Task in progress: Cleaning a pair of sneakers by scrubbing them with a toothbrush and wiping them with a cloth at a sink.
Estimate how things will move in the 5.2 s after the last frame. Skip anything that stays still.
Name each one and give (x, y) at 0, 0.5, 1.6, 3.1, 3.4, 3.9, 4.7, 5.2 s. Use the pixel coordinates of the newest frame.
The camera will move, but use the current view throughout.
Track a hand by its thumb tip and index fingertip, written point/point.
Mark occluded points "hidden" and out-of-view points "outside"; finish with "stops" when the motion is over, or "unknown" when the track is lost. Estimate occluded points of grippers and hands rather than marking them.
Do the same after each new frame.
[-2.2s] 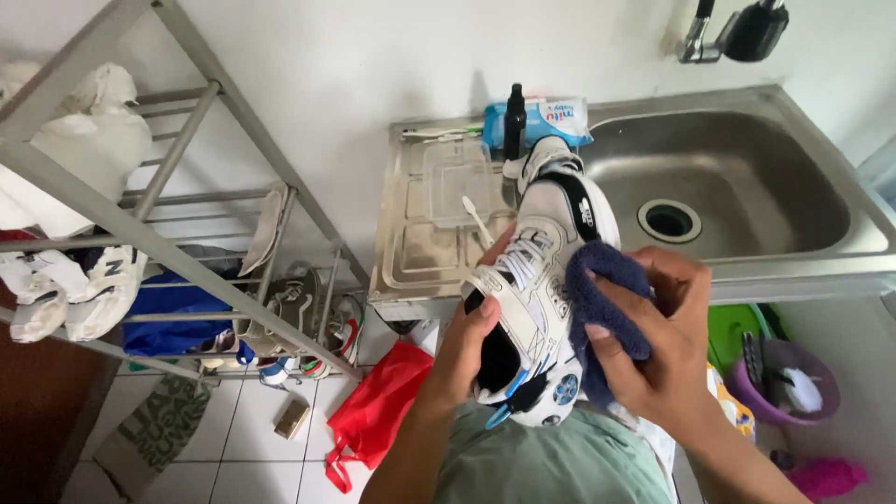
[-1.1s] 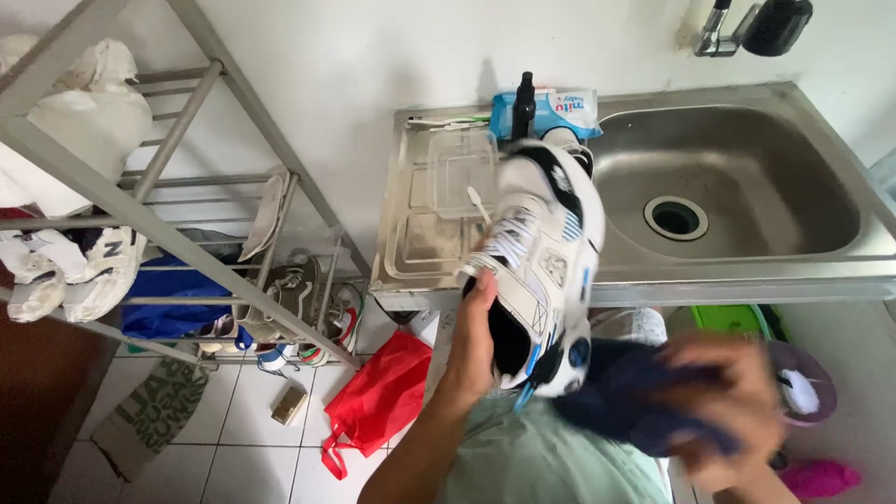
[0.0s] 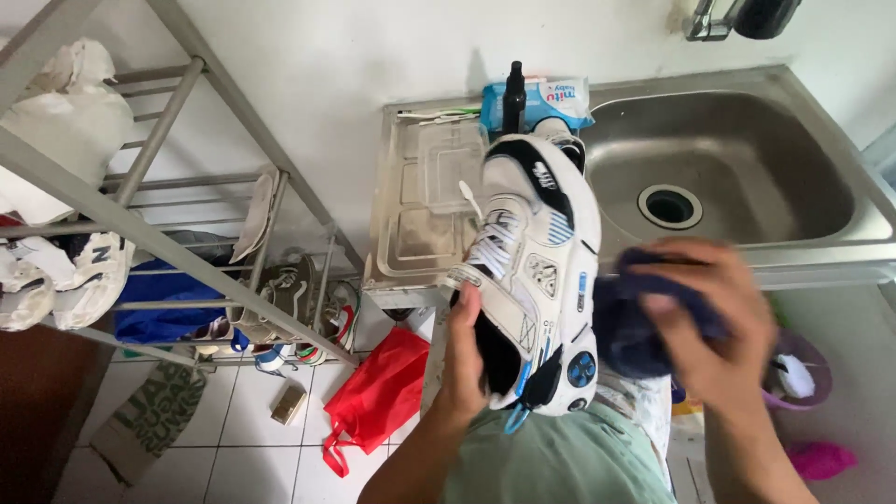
white sneaker with black and blue trim: (535, 273) (541, 275) (600, 330) (546, 263) (460, 252) (457, 274) (502, 325) (429, 291)
dark blue cloth: (647, 316) (585, 373) (702, 313) (566, 305) (495, 381) (449, 390) (415, 335) (415, 335)
left hand: (470, 304)/(510, 274) (475, 287)/(511, 255) (536, 340)/(572, 287) (490, 301)/(510, 236) (395, 281)/(436, 255) (379, 285)/(428, 255) (454, 301)/(478, 247) (401, 262)/(388, 202)
right hand: (652, 298)/(636, 275) (595, 435)/(566, 397) (679, 352)/(676, 330) (586, 338)/(600, 325) (500, 422)/(499, 395) (468, 406)/(455, 375) (509, 372)/(527, 308) (501, 270)/(503, 245)

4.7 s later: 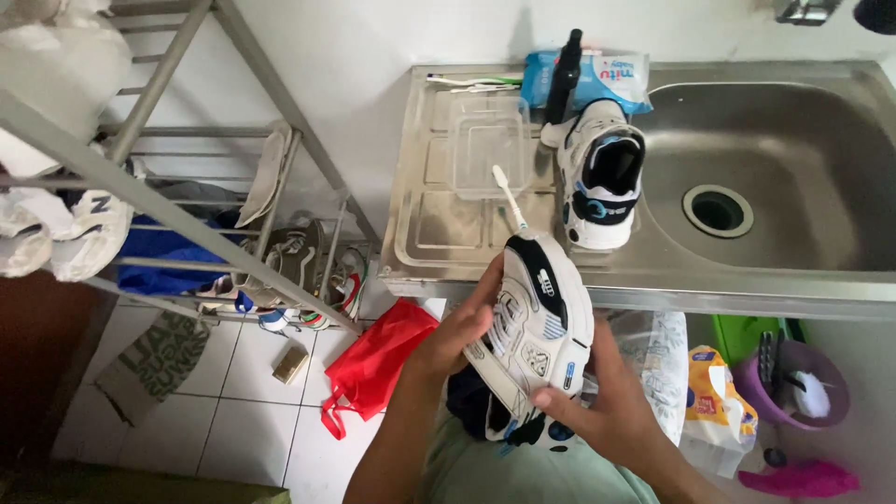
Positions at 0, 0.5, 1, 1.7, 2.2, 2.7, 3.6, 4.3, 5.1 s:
white sneaker with black and blue trim: (535, 340) (458, 296) (438, 266) (454, 278) (482, 338) (482, 333) (506, 372) (513, 377) (519, 382)
white and green toothbrush: (517, 213) (517, 213) (519, 193) (529, 183) (527, 175) (557, 168) (671, 328) (646, 364) (648, 365)
left hand: (488, 314)/(516, 249) (431, 263)/(419, 187) (415, 220)/(416, 162) (422, 229)/(424, 188) (460, 247)/(469, 221) (471, 233)/(516, 249) (582, 294)/(600, 306) (583, 293)/(607, 293) (581, 295)/(605, 291)
right hand: (536, 391)/(561, 319) (539, 277)/(544, 249) (541, 225)/(536, 213) (550, 208)/(549, 192) (563, 203)/(557, 199) (591, 202)/(580, 185) (689, 299)/(689, 312) (676, 331)/(673, 339) (682, 333)/(681, 348)

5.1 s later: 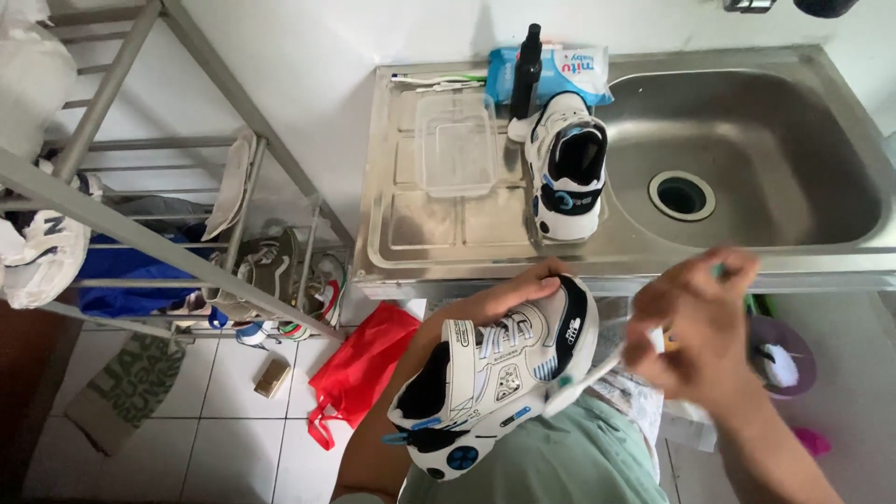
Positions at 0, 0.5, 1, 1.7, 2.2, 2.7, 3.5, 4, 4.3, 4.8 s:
white sneaker with black and blue trim: (500, 378) (494, 397) (492, 405) (488, 412) (494, 408) (500, 399) (500, 390) (507, 390) (507, 392) (502, 412)
white and green toothbrush: (620, 353) (649, 331) (670, 318) (653, 355) (645, 350) (637, 357) (641, 356) (673, 310) (680, 317) (684, 309)
left hand: (555, 288)/(578, 282) (563, 317)/(585, 321) (566, 327)/(595, 333) (567, 341)/(595, 348) (571, 334)/(601, 343) (575, 316)/(598, 323) (561, 295)/(585, 301) (562, 290)/(584, 293) (563, 305)/(592, 307) (575, 330)/(607, 336)
right hand: (652, 318)/(651, 333) (667, 295)/(677, 314) (689, 285)/(687, 305) (670, 304)/(672, 322) (661, 290)/(663, 308) (671, 304)/(668, 318) (676, 306)/(667, 319) (698, 273)/(700, 289) (711, 278)/(708, 302) (709, 279)/(699, 292)

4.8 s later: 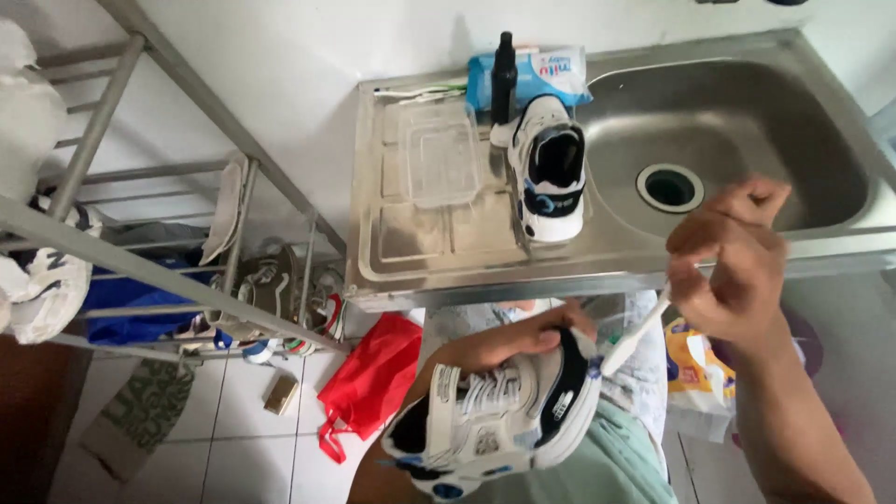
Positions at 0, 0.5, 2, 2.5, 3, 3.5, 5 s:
white sneaker with black and blue trim: (493, 420) (493, 417) (502, 399) (493, 411) (489, 425) (488, 420) (488, 388)
white and green toothbrush: (661, 308) (654, 317) (610, 380) (622, 369) (621, 345) (623, 337) (617, 296)
left hand: (559, 334)/(592, 338) (557, 337)/(590, 341) (548, 303)/(569, 302) (548, 325)/(574, 325) (548, 345)/(587, 348) (544, 340)/(580, 343) (515, 280)/(547, 277)
right hand: (681, 277)/(675, 290) (673, 288)/(664, 305) (642, 331)/(635, 333) (653, 312)/(650, 321) (643, 278)/(646, 292) (636, 285)/(640, 306) (628, 270)/(627, 286)

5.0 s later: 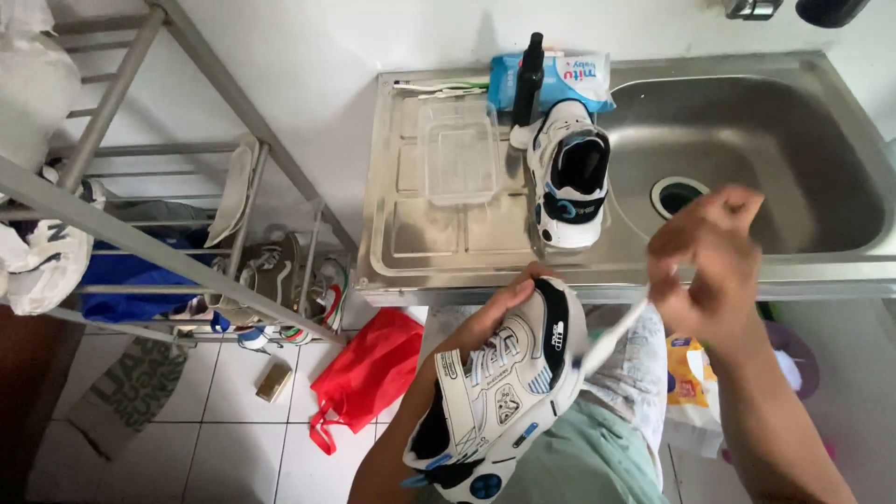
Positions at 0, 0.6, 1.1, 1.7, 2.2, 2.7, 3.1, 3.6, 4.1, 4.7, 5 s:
white sneaker with black and blue trim: (498, 392) (502, 395) (499, 397) (498, 418) (495, 408) (497, 400) (491, 390) (426, 339) (419, 311) (412, 325) (439, 359)
dark blue cloth: hidden hidden hidden hidden hidden hidden hidden (492, 394) (492, 394) (477, 412) (512, 408)
white and green toothbrush: (641, 308) (626, 333) (631, 325) (628, 373) (615, 378) (609, 359) (609, 340) (552, 250) (490, 207) (504, 237) (504, 237)
left hand: (533, 285)/(564, 284) (531, 286)/(553, 285) (529, 297)/(555, 291) (543, 347)/(582, 346) (537, 325)/(570, 326) (524, 302)/(550, 295) (511, 286)/(537, 286) (418, 236)/(454, 229) (391, 232)/(422, 223) (394, 244)/(430, 238) (416, 266)/(452, 258)
right hand: (656, 283)/(652, 298) (653, 285)/(652, 300) (657, 271)/(655, 292) (649, 315)/(653, 319) (651, 311)/(640, 321) (635, 307)/(634, 323) (628, 293)/(633, 311) (571, 277)/(566, 255) (503, 238)/(499, 218) (482, 385)/(478, 373) (482, 432)/(464, 404)

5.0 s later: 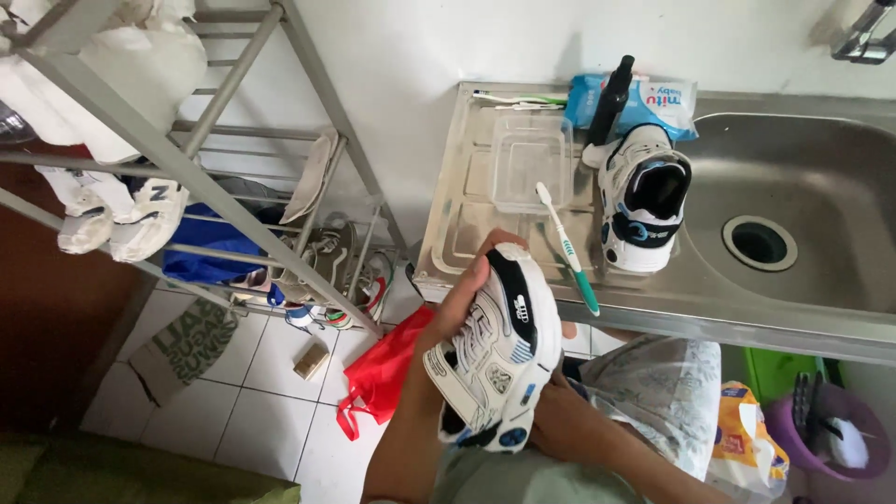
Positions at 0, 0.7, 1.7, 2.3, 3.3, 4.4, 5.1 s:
white sneaker with black and blue trim: (497, 353) (552, 434) (576, 417) (578, 437) (573, 417) (593, 418) (577, 405)
dark blue cloth: (560, 415) (709, 416) (667, 437) (702, 456) (660, 437) (672, 440) (650, 457)
left hand: (488, 261)/(521, 259) (617, 333)/(653, 341) (585, 300)/(613, 296) (595, 334)/(616, 313) (500, 304)/(552, 286) (576, 349)/(597, 319) (549, 316)/(583, 302)
right hand: (516, 438)/(501, 408) (716, 413)/(712, 380) (664, 449)/(667, 426) (692, 404)/(687, 418) (659, 421)/(659, 440) (667, 430)/(673, 422) (652, 449)/(655, 440)

